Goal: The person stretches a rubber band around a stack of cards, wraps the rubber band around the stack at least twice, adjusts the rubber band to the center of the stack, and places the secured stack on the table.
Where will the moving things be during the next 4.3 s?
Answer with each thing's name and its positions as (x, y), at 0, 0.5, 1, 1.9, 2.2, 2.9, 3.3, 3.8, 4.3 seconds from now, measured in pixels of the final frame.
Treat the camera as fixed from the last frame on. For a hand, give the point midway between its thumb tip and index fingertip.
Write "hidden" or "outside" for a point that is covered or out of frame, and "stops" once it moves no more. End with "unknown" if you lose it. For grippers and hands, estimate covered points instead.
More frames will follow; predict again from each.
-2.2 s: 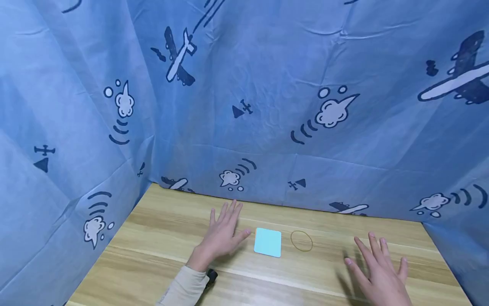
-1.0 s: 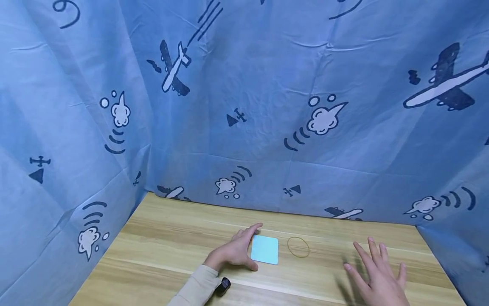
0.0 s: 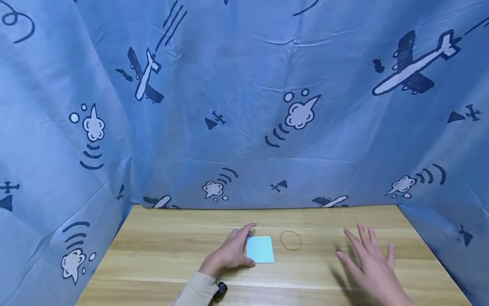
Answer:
stack of light blue cards: (260, 249) (260, 251) (259, 249) (258, 246) (258, 247) (257, 243) (258, 236) (264, 228) (268, 232)

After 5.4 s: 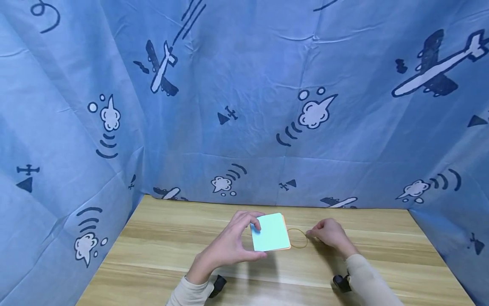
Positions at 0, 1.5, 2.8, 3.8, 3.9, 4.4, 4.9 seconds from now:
stack of light blue cards: (270, 232) (276, 229) (279, 229) (270, 212) stops
yellow-brown rubber band: (297, 238) (314, 214) (285, 222) (274, 210) (274, 210) (275, 219) (270, 219)
left hand: (269, 244) (275, 239) (278, 238) (269, 224) stops
right hand: (319, 234) (319, 203) (292, 213) (289, 219) (291, 219) (279, 240) (273, 244)

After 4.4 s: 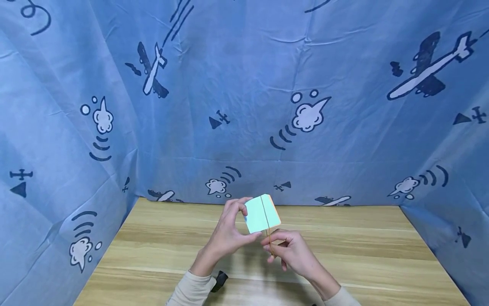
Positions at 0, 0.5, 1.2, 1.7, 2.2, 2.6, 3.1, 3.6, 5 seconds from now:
stack of light blue cards: (262, 213) (263, 214) (262, 220) (258, 223) (260, 221) (260, 213) (261, 202) (265, 208) (272, 221)
yellow-brown rubber band: (267, 224) (261, 223) (259, 228) (264, 225) (269, 217) (268, 209) (263, 202) (265, 208) (275, 220)
left hand: (260, 226) (261, 225) (260, 228) (262, 232) (261, 230) (261, 221) (262, 212) (263, 216) (270, 227)
right hand: (272, 245) (265, 249) (260, 246) (268, 227) (281, 228) (287, 221) (284, 221) (283, 211) (282, 209)

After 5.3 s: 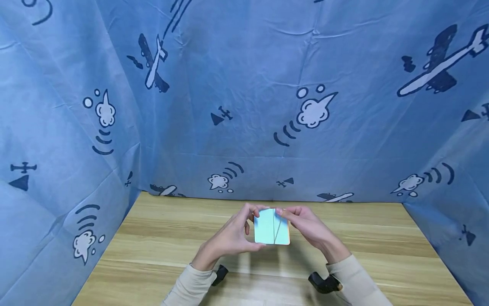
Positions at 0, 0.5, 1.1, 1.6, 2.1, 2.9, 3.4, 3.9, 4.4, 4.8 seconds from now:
left hand: (269, 232) (269, 234) (265, 231) (268, 224) (265, 218) stops
right hand: (283, 215) (287, 210) (284, 224) (285, 224) (285, 221) (280, 221) stops

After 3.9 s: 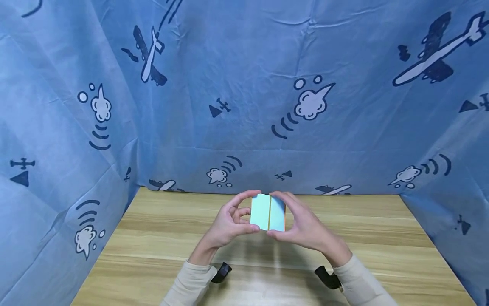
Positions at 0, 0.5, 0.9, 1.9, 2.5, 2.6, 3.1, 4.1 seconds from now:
right hand: (276, 214) (276, 214) (276, 213) (275, 211) (276, 211) (275, 212) (275, 212) (289, 207)

